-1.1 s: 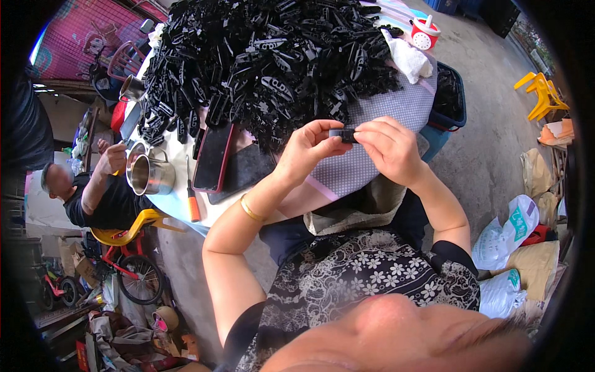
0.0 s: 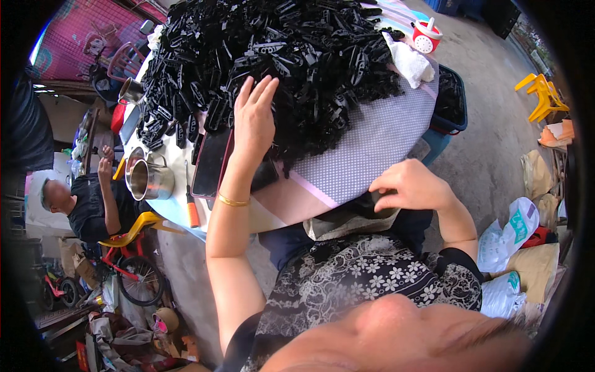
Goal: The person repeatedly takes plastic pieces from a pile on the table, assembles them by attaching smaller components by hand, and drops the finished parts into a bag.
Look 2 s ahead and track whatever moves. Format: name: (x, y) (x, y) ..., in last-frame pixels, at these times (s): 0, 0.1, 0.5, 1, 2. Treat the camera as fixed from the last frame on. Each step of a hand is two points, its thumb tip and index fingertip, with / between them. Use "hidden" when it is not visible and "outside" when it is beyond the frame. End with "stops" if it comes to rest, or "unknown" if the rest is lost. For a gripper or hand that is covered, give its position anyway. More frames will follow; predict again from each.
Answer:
black plastic strap with white lettering: (282, 92) (280, 94) (305, 108) (332, 143) (368, 201)
small black plastic fastener: hidden hidden (382, 98) (344, 141) hidden
left hand: (260, 103)/(272, 78) (267, 106)/(275, 84) (310, 118)/(298, 104) (339, 151)/(338, 136) (277, 113)/(277, 87)
right hand: (380, 205)/(379, 189) (379, 161)/(378, 150) (384, 101)/(384, 96) (353, 147)/(350, 141) (376, 207)/(374, 192)

